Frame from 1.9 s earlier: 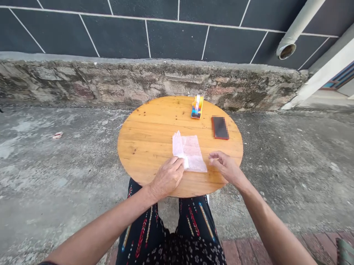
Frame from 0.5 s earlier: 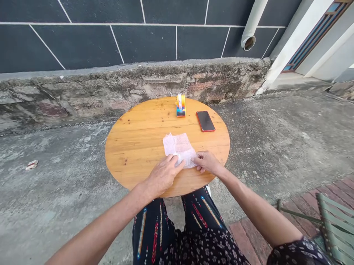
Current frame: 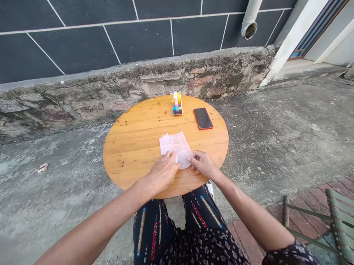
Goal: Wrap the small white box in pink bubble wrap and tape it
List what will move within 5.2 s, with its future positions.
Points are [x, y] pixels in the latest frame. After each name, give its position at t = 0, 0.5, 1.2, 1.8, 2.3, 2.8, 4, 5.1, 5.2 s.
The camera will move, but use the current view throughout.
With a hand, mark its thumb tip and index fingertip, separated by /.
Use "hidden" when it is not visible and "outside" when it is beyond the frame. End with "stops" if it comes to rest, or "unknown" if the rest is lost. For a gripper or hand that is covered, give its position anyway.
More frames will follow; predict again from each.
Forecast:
pink bubble wrap sheet: [176, 148] [174, 146] [167, 148] [164, 148] [163, 148] [166, 148] stops
left hand: [172, 168]/[179, 169] [171, 168]/[181, 167] [168, 167]/[174, 168] [166, 168]/[171, 161] [165, 168]/[171, 166] [166, 169]/[172, 166] [163, 156]/[169, 153] [164, 157]/[168, 150] [164, 157]/[167, 150]
right hand: [187, 158]/[192, 162] [183, 159]/[185, 153] [174, 160]/[173, 151] [171, 164]/[167, 150] [174, 169]/[166, 156] [173, 167]/[169, 167] stops

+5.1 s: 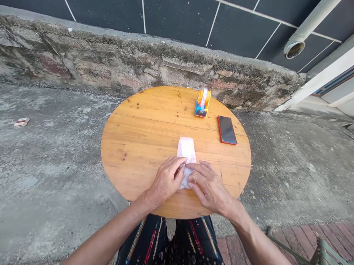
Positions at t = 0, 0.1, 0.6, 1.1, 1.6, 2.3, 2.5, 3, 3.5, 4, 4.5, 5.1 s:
pink bubble wrap sheet: [186, 158] [187, 158] [186, 160] [187, 160] [187, 159] [189, 160] [189, 161] [191, 163] [192, 166] [193, 162] [191, 162] [190, 161]
small white box: hidden hidden hidden hidden hidden hidden hidden hidden [189, 178] [191, 170] [190, 170] [191, 166]
left hand: [181, 168]/[189, 161] [182, 168]/[188, 161] [180, 193]/[185, 178] [183, 189]/[189, 178] [184, 189]/[189, 180] [184, 186]/[191, 176] [183, 185]/[191, 177] [180, 188]/[194, 179] [185, 183]/[195, 177] [185, 177]/[194, 172] [185, 173]/[193, 168] [186, 174]/[192, 161]
right hand: [192, 182]/[190, 185] [192, 182]/[190, 185] [192, 182]/[190, 186] [192, 182]/[188, 180] [192, 181]/[186, 168] [195, 186]/[188, 166] [196, 186]/[188, 166] [196, 190]/[189, 168] [196, 184]/[189, 165] [197, 172]/[188, 165] [191, 186]/[191, 160] [191, 175]/[189, 162]

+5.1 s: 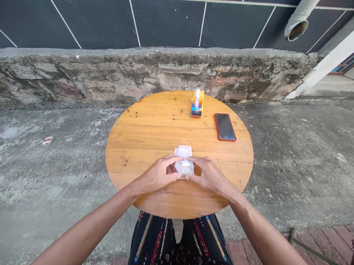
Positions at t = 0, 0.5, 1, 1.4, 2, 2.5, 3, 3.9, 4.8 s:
small white box: [185, 166] [184, 161] [184, 161] [182, 163] [182, 162] [183, 163] [182, 161] stops
left hand: [180, 175]/[186, 162] [182, 155]/[183, 159] [180, 161]/[180, 154] [179, 166]/[180, 158] [172, 151]/[174, 148] [179, 149]/[179, 153] [174, 151]/[173, 156] [178, 158]/[183, 151] [180, 167]/[183, 161]
right hand: [186, 175]/[183, 163] [184, 159]/[184, 156] [186, 159]/[185, 158] [185, 159]/[182, 152] [183, 169]/[178, 157] [183, 170]/[179, 157] [183, 166]/[179, 155] [181, 157]/[178, 158] [191, 162]/[185, 157]

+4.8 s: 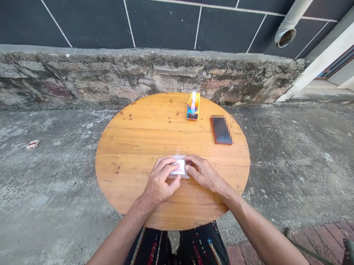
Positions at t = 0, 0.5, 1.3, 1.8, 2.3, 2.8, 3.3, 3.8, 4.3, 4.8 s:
right hand: [189, 168]/[183, 162] [185, 143]/[179, 145] [185, 145]/[184, 149] [186, 147]/[184, 149] [182, 148]/[177, 144] [182, 157]/[176, 155] [180, 162]/[179, 163] [199, 163]/[187, 158] [195, 164]/[183, 152] [183, 179]/[184, 155]

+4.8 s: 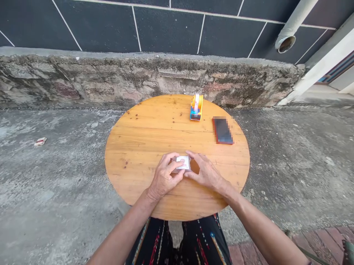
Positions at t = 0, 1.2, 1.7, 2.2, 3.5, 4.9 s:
left hand: [182, 169]/[185, 164] [178, 169]/[174, 147] [168, 160]/[173, 153] [171, 159]/[176, 156] [171, 170]/[172, 151] [178, 173]/[175, 150]

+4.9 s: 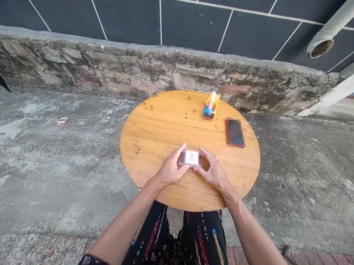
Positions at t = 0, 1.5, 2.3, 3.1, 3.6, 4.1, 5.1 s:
left hand: [187, 165]/[186, 144] [177, 162]/[184, 144] [180, 167]/[186, 146] [186, 167]/[188, 147] stops
right hand: [195, 167]/[199, 147] [193, 170]/[197, 150] [194, 170]/[199, 148] [203, 161]/[199, 158] [190, 158]/[191, 160] [191, 158]/[190, 159] [193, 154]/[191, 156]

